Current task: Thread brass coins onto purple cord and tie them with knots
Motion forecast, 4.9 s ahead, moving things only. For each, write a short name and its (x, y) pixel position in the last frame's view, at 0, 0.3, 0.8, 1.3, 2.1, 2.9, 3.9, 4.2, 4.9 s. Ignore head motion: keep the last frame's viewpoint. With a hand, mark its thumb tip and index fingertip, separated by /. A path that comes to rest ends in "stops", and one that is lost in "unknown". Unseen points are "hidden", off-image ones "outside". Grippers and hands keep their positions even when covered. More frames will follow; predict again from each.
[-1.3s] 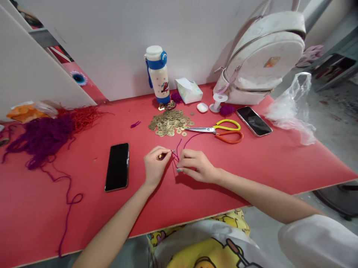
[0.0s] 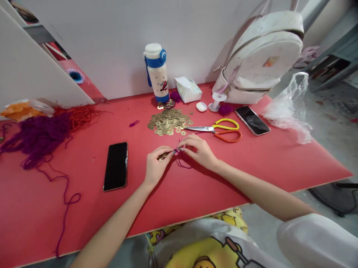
right hand: (181, 147)/(179, 149) (179, 151)/(177, 152) (178, 153)/(181, 154) (181, 149)/(185, 147) (188, 139)/(185, 138) (177, 156)/(174, 154) (189, 135)/(187, 140) (189, 136)/(191, 135) (179, 154)/(176, 157)

